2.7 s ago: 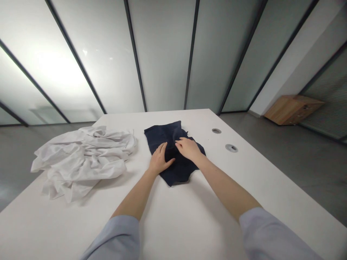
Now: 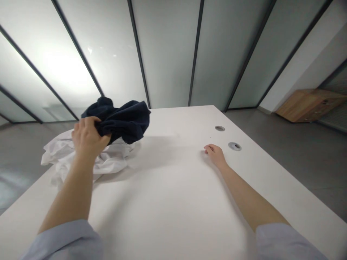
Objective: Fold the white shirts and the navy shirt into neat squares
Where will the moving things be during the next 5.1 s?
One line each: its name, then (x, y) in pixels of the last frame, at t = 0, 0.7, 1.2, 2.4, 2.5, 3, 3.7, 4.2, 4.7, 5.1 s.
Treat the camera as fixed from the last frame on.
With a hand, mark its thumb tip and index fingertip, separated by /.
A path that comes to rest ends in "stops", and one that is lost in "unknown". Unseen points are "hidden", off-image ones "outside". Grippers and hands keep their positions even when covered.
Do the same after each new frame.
navy shirt: (117, 121) (101, 138) (98, 140) stops
left hand: (110, 131)/(102, 119) (109, 145)/(102, 131) (159, 150)/(160, 144) unknown
right hand: (206, 147)/(204, 151) (205, 149)/(204, 152) (190, 146)/(188, 144) (179, 155)/(185, 144) unknown

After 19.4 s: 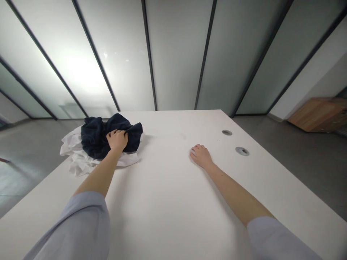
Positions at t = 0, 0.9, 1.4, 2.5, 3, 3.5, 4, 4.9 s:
navy shirt: (110, 135) (166, 147) (167, 146) (183, 161) (181, 154) (184, 155) (181, 148) (181, 144)
left hand: (126, 134)/(127, 134) (188, 150)/(185, 146) (185, 155)/(181, 147) (175, 159)/(172, 151) (163, 147)/(161, 141) (174, 152)/(170, 145) (177, 152)/(170, 152) (176, 166)/(172, 157)
right hand: (192, 153)/(192, 151) (211, 142)/(208, 141) (208, 143)/(205, 142) (194, 152)/(196, 145) (200, 154)/(203, 148) (195, 160)/(195, 153) (192, 152)/(195, 145) (188, 158)/(192, 157)

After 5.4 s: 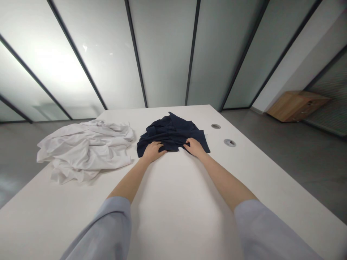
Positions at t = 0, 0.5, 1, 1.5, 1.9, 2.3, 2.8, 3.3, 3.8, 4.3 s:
navy shirt: (172, 135) (172, 139) (173, 146) (173, 145) (176, 156) (176, 158) (177, 166) (178, 179) stops
left hand: (166, 151)/(164, 146) (159, 155)/(163, 153) (164, 159)/(163, 160) (161, 152)/(159, 145) (164, 148)/(158, 147) (169, 149)/(165, 141) (169, 155)/(165, 147) (166, 143)/(162, 146) (166, 147)/(162, 142) (159, 141)/(160, 138)
right hand: (184, 145)/(185, 144) (185, 151)/(179, 148) (182, 150)/(179, 148) (184, 151)/(186, 143) (186, 152)/(189, 150) (183, 146)/(187, 140) (184, 151)/(190, 146) (180, 145)/(183, 138) (191, 144)/(189, 140) (191, 135)/(188, 130)

